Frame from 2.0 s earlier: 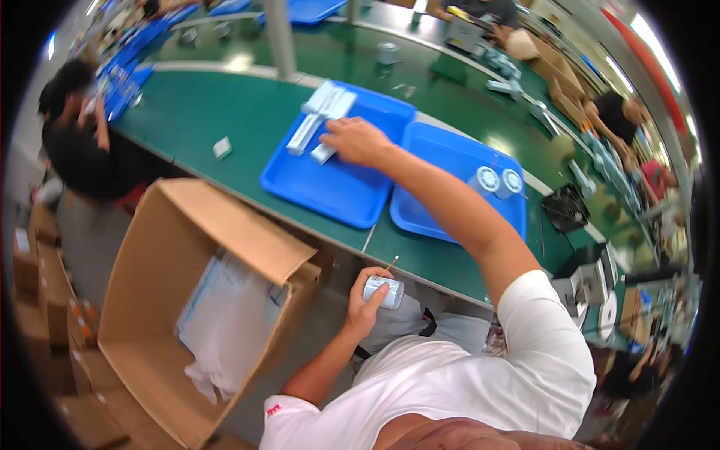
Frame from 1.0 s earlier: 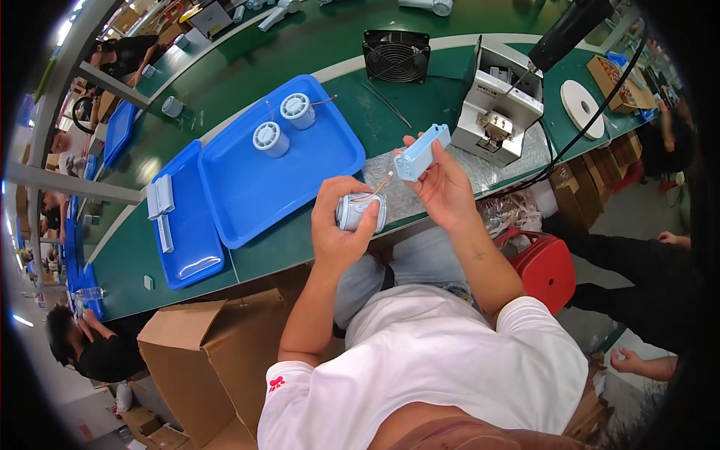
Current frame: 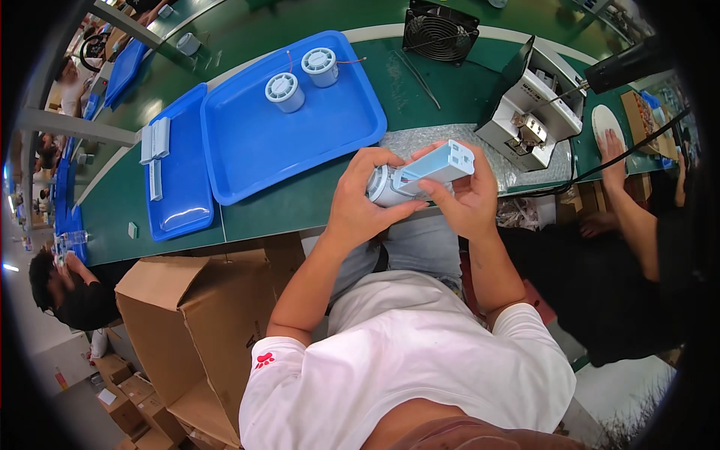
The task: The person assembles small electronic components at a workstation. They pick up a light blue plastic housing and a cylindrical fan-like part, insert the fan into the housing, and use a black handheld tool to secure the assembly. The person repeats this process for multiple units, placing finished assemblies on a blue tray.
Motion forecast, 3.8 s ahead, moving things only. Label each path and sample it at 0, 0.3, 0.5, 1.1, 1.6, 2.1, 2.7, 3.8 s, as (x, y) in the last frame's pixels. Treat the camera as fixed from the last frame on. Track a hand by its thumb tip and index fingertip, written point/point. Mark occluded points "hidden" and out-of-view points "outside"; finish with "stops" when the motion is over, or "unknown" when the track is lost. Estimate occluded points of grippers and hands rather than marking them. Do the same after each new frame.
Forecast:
light blue cylindrical fan head: (385, 186) (385, 189) (388, 189) (402, 185) (436, 165) (432, 161) (436, 163) (442, 170)
light blue plastic handle housing: (434, 168) (429, 172) (430, 174) (426, 178) (462, 144) (458, 142) (464, 143) (475, 153)
black electric screwdriver: (628, 65) (628, 65) (628, 65) (628, 65) (628, 65) (632, 106) (623, 101) (574, 91)
left hand: (418, 204)/(398, 164) (415, 209)/(402, 168) (417, 202)/(405, 159) (424, 184)/(418, 153) (458, 169)/(449, 141) (457, 166)/(442, 146) (462, 167)/(448, 148) (465, 171)/(452, 152)
right hand: (418, 187)/(436, 145) (413, 192)/(429, 149) (412, 192)/(432, 149) (410, 195)/(420, 160) (575, 114)/(611, 109) unknown

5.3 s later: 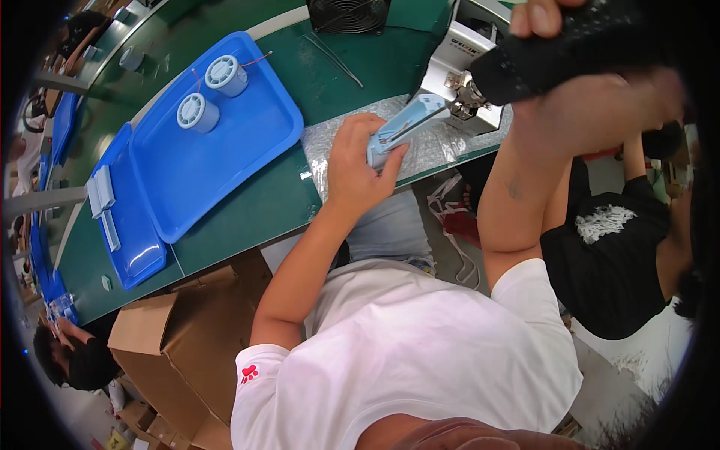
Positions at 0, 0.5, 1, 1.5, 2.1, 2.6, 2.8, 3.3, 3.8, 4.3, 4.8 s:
light blue plastic handle housing: (409, 121) (418, 125) (424, 133) (413, 131) (411, 125) (416, 125) (417, 129) (422, 133) (424, 131) (425, 136) (426, 138)
black electric screwdriver: (568, 47) (532, 42) (548, 69) (595, 98) (595, 47) (589, 44) (582, 39) (576, 49) (558, 61) (542, 67) (548, 76)
left hand: (401, 149)/(386, 130) (403, 150)/(389, 133) (406, 153)/(391, 132) (397, 150)/(386, 130) (397, 153)/(374, 125) (394, 155)/(389, 141) (392, 155)/(386, 145) (401, 159)/(390, 151) stops

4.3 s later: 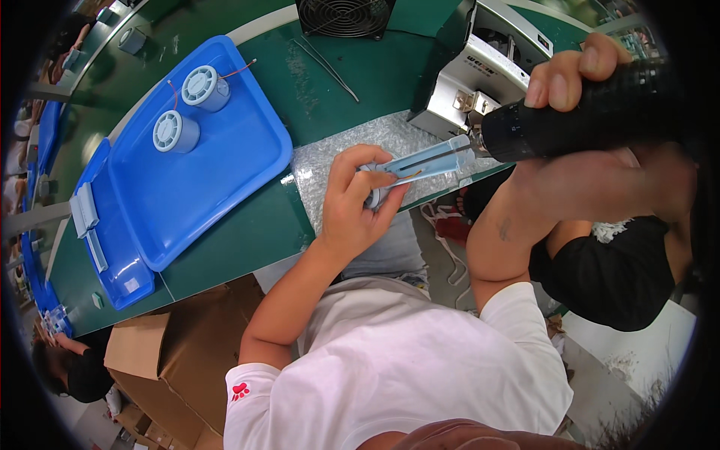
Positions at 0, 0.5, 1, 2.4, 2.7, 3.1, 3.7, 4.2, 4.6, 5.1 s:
light blue cylindrical fan head: (375, 191) (376, 192) (381, 185) outside stops
light blue plastic handle housing: (429, 161) (432, 165) (428, 160) outside stops
black electric screwdriver: (579, 112) (581, 120) (605, 115) (657, 76) stops
light blue cylindrical fan head: (133, 40) (133, 40) (133, 40) (133, 40) (121, 35) (62, 264) (212, 320) (179, 351) (203, 335) (256, 301)
light blue plastic handle housing: (96, 251) (96, 251) (96, 251) (96, 251) (96, 251) (96, 251) (107, 249) (145, 281) (256, 284) (321, 267)
left hand: (400, 183)/(387, 180) (403, 184)/(388, 180) (403, 186)/(391, 173) (163, 27)/(144, 19) (141, 22)/(130, 27) (67, 241)/(69, 224) (203, 303)/(204, 298) (180, 326)/(168, 326) (209, 291)/(190, 300) (270, 261)/(244, 252)
right hand: (693, 207)/(616, 58) (694, 201)/(617, 64) (671, 201)/(609, 58) (348, 165)/(340, 148) (289, 192)/(272, 192) (149, 213)/(140, 214) (118, 237)/(105, 238) (168, 265)/(142, 263) (283, 264)/(247, 257) (331, 250)/(307, 232)

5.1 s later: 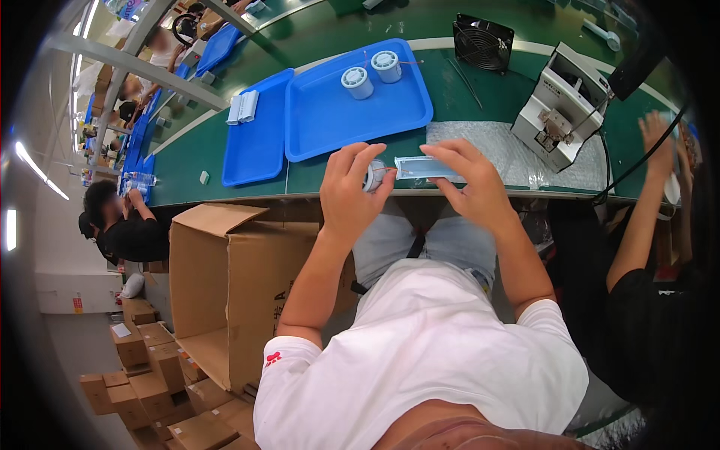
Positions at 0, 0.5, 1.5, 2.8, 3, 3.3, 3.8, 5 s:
black electric screwdriver: (636, 65) (636, 65) (636, 65) (582, 46) (613, 63) (580, 58) (543, 38) (607, 71)
light blue cylindrical fan head: (374, 175) (384, 167) (433, 152) (467, 148) stops
light blue plastic handle housing: (428, 168) (416, 150) (446, 131) (497, 127) (502, 127) (503, 126) (503, 127) (499, 122)
left hand: (389, 174)/(381, 148) (412, 178)/(399, 141) (455, 161)/(442, 132) (491, 153)/(480, 133) (495, 154)/(484, 132) (493, 154)/(485, 132) (498, 154)/(486, 133) (492, 151)/(481, 130)
right hand: (435, 181)/(427, 150) (411, 171)/(418, 141) (464, 140)/(467, 99) unknown

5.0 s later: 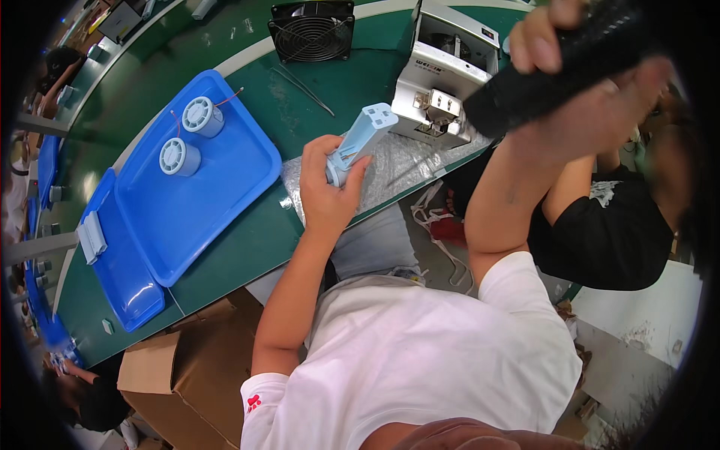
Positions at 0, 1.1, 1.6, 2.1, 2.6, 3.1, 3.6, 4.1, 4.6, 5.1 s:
black electric screwdriver: (557, 70) (485, 45) (625, 47) (528, 44) (537, 68) (495, 50) (495, 67) (561, 53) (535, 46) (532, 47)
light blue plastic handle housing: (366, 134) (383, 139) (376, 137) (366, 139) (375, 138) (383, 138) (383, 143) (372, 139) stops

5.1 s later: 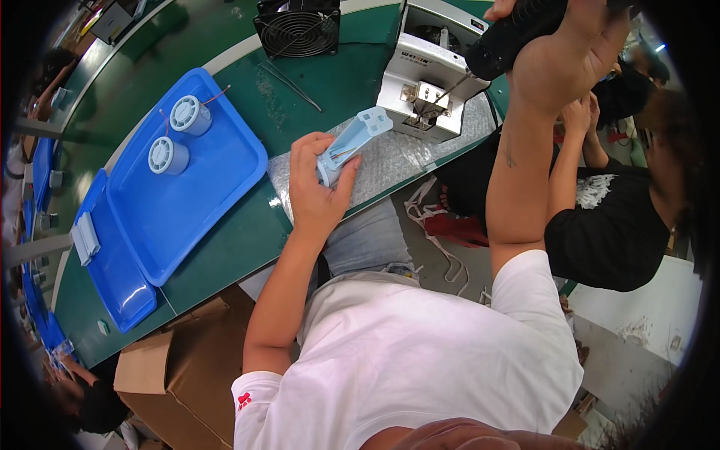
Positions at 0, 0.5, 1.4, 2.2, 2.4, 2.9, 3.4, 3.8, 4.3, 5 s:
black electric screwdriver: (520, 30) (524, 62) (489, 74) (578, 43) (577, 64) (525, 15) outside stops
light blue cylindrical fan head: (328, 170) (338, 170) (340, 170) (223, 28) outside outside outside outside hidden hidden
light blue plastic handle housing: (359, 135) (373, 141) (373, 139) (181, 34) (171, 18) (171, 18) (171, 18) (171, 18) hidden hidden
light blue cylindrical fan head: (168, 156) (168, 156) (168, 156) (168, 156) (168, 156) (158, 157) (85, 252) (87, 256) (241, 235) (288, 228)
light blue plastic handle housing: (80, 243) (80, 243) (80, 243) (80, 243) (80, 243) (80, 243) (83, 238) (65, 239) (310, 133) (331, 157)
left hand: (355, 161)/(333, 144) (359, 161)/(342, 145) (361, 161)/(341, 146) (196, 22)/(209, 26) (210, 39)/(192, 31) (172, 155)/(147, 151) (74, 244)/(79, 246) (83, 245)/(84, 245) (255, 230)/(243, 214) (307, 221)/(298, 204)

